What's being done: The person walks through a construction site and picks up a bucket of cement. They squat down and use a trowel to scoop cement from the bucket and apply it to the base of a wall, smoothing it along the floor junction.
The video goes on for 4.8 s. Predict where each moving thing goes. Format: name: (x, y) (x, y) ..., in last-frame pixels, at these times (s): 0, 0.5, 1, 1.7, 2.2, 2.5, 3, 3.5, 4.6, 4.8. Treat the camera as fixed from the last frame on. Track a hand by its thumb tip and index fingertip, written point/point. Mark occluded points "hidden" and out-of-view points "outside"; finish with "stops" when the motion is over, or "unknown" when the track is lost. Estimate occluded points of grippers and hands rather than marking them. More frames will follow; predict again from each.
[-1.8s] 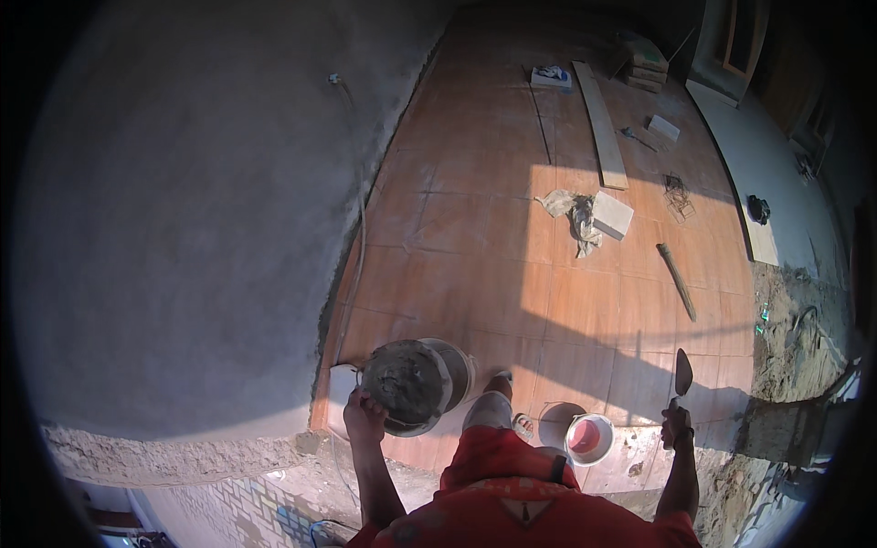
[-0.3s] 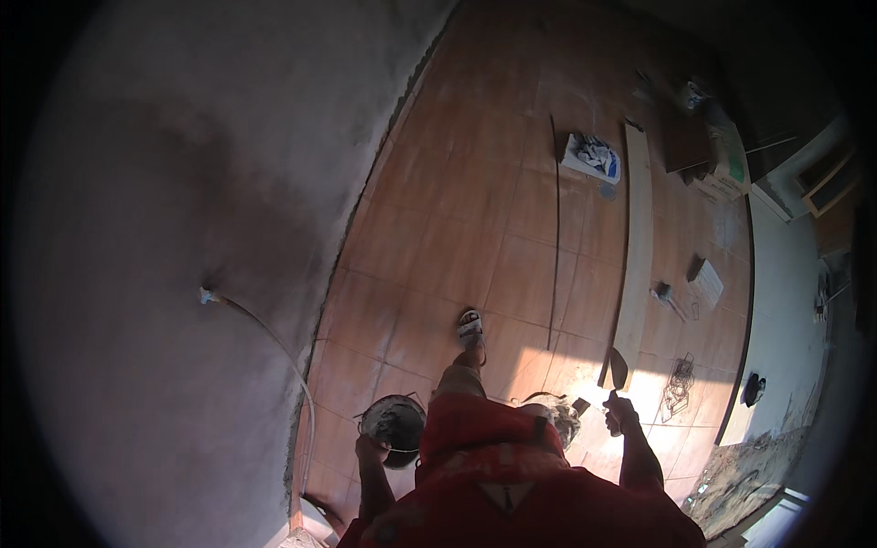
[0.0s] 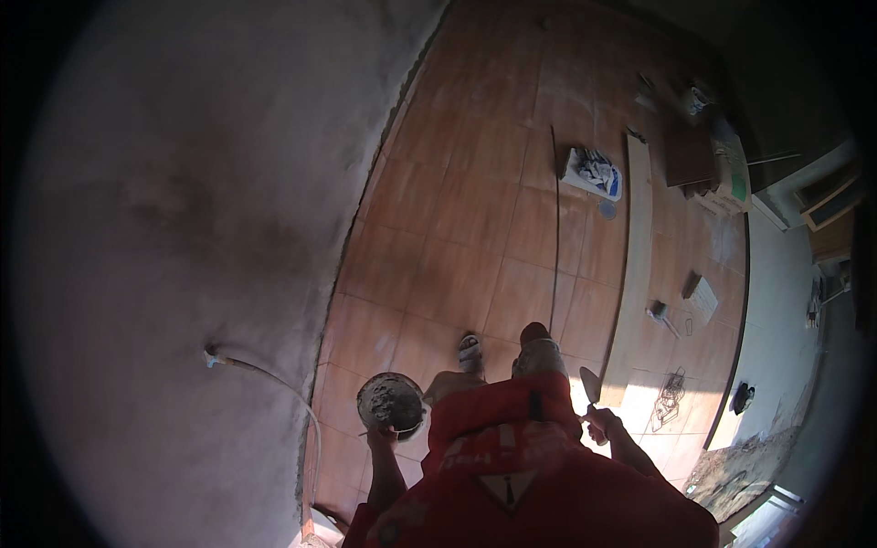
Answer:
round bucket of cement: (391, 406) (399, 323) (453, 294) (442, 228) (423, 195) (425, 191) (426, 203) (431, 195) stops
metal trowel with wooden handle: (591, 390) (611, 220) (552, 119) (477, 64) (455, 96) (416, 137) (406, 193) (419, 195) (424, 187) (408, 171)
left hand: (374, 423)/(376, 424) (384, 348)/(384, 350) (443, 319)/(445, 319) (446, 249)/(448, 246) (430, 201)/(430, 201) (434, 197)/(433, 197) (445, 209)/(444, 214) (450, 205)/(447, 210) stops
right hand: (582, 417)/(586, 425) (617, 249)/(622, 252) (566, 141)/(571, 143) (494, 63)/(503, 65) (475, 88)/(475, 88) (425, 115)/(417, 117) (395, 171)/(392, 175) (409, 175)/(406, 177) (428, 165)/(425, 168) (415, 152)/(409, 156)

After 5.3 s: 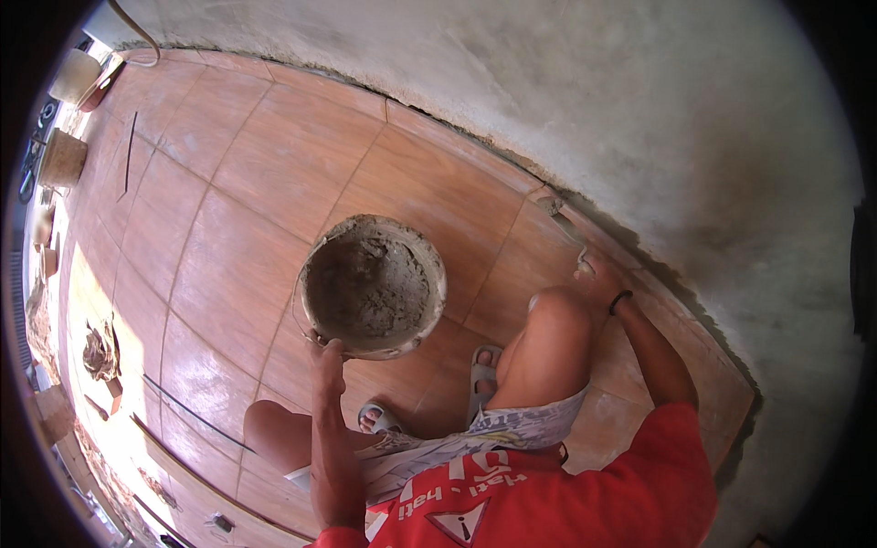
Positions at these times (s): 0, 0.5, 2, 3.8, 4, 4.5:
metal trowel with wooden handle: (566, 230) (585, 209) (590, 204) (442, 287) (439, 293) (422, 298)
left hand: (338, 342)/(329, 325) (337, 337)/(332, 321) (336, 323)/(331, 311) (342, 309)/(328, 287) (346, 309)/(330, 287) (350, 304)/(336, 281)
right hand: (576, 276)/(581, 262) (599, 244)/(600, 245) (604, 240)/(604, 240) (475, 250)/(469, 250) (473, 266)/(461, 262) (462, 281)/(446, 271)

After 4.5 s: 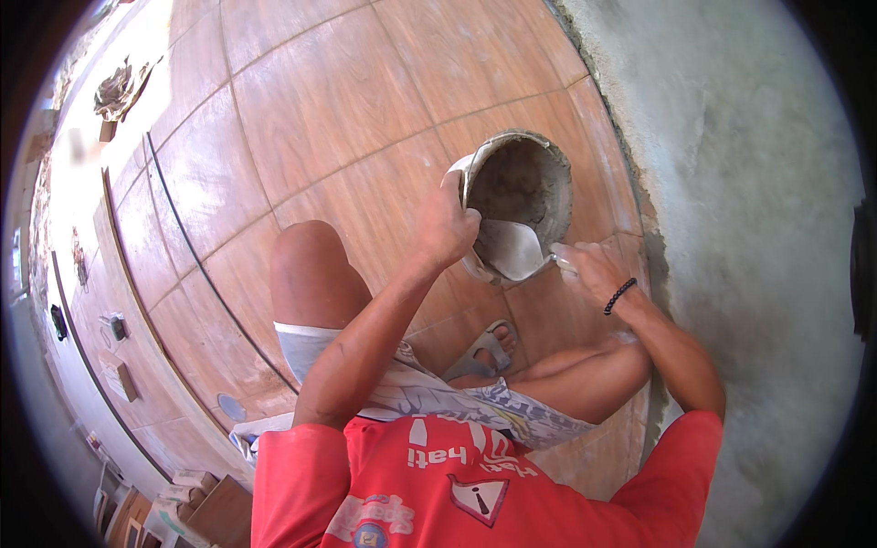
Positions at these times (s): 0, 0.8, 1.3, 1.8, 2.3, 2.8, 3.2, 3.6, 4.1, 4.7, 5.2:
metal trowel with wooden handle: (518, 252) (605, 255) (637, 244) (661, 262) (654, 250) (683, 283) (572, 239) (580, 217) (547, 218) (547, 227) (547, 212)
left hand: (461, 209)/(458, 178) (450, 198)/(443, 193) (451, 207)/(441, 198) (458, 223)/(449, 208) (464, 227)/(453, 213) (461, 235)/(452, 213) (456, 231)/(448, 205) (471, 233)/(461, 205) (477, 239)/(467, 212) (476, 242)/(466, 212) (463, 234)/(454, 206)
right hand: (565, 267)/(556, 247) (598, 288)/(605, 280) (619, 269)/(615, 271) (650, 289)/(647, 291) (646, 271)/(645, 279) (673, 312)/(672, 317) (622, 266)/(620, 252) (621, 224)/(622, 220) (582, 247)/(582, 238) (595, 243)/(588, 225) (600, 218)/(599, 215)

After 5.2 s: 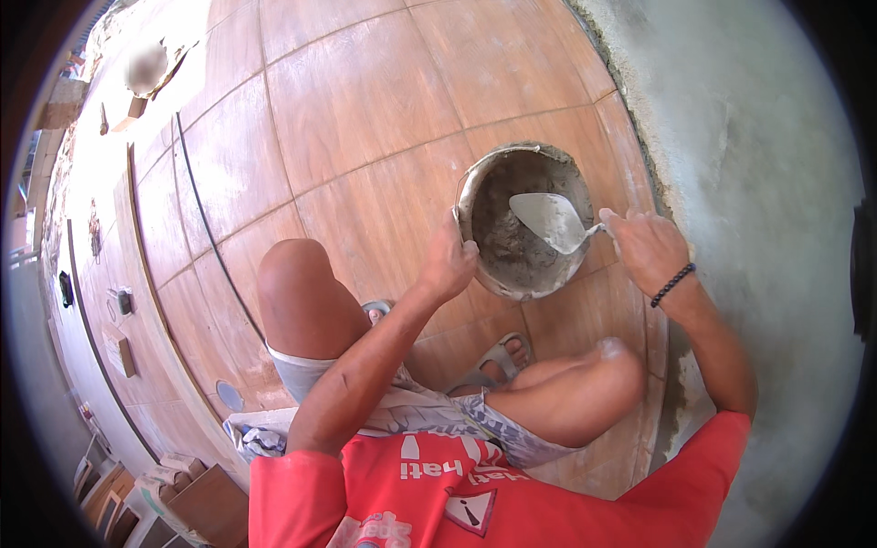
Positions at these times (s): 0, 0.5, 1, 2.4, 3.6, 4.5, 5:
metal trowel with wooden handle: (558, 225) (543, 238) (559, 242) (550, 262) (560, 263) (671, 262) (702, 300)
right hand: (612, 234)/(611, 231) (588, 236)/(590, 234) (616, 250)/(610, 240) (600, 270)/(596, 257) (580, 290)/(581, 274) (658, 290)/(653, 289) (686, 329)/(684, 325)

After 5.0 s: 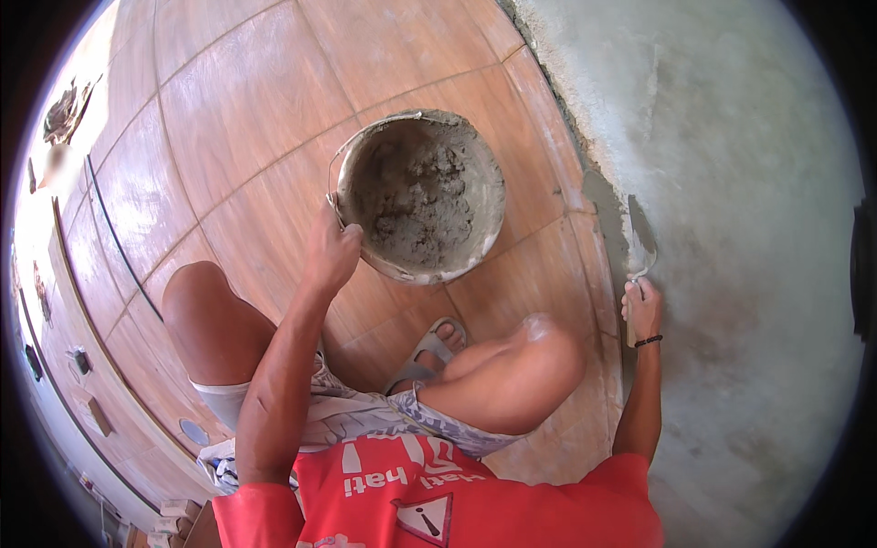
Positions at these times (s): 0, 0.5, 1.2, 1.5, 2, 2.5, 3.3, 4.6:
metal trowel with wooden handle: (640, 249) (606, 202) (610, 226) (634, 250) (616, 203) (628, 206) (611, 236) (638, 248)
right hand: (627, 282)/(624, 278) (599, 231)/(600, 238) (605, 256)/(600, 259) (633, 278)/(630, 284) (613, 231)/(615, 244) (630, 241)/(623, 249) (619, 271)/(619, 281) (623, 281)/(620, 283)

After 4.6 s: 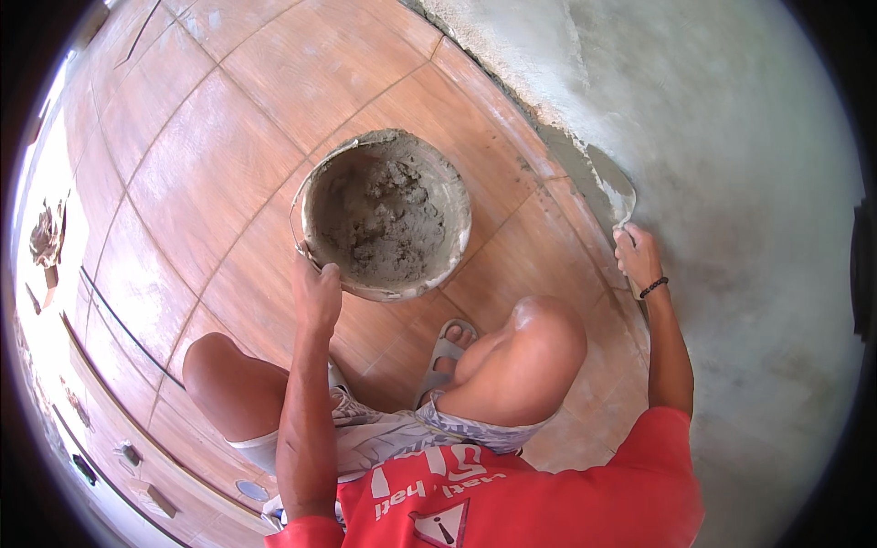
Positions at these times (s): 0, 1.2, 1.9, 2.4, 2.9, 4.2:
metal trowel with wooden handle: (618, 196) (465, 239) (414, 255) (408, 237) (561, 243) (604, 208)
left hand: (327, 268)/(321, 243) (341, 265)/(328, 237) (341, 257)/(331, 239) (326, 237)/(334, 234) (320, 243)/(324, 239) (343, 251)/(336, 243)
right hand: (613, 234)/(612, 236) (529, 232)/(514, 222) (480, 251)/(457, 235) (464, 258)/(449, 238) (556, 283)/(563, 270) (604, 237)/(612, 229)

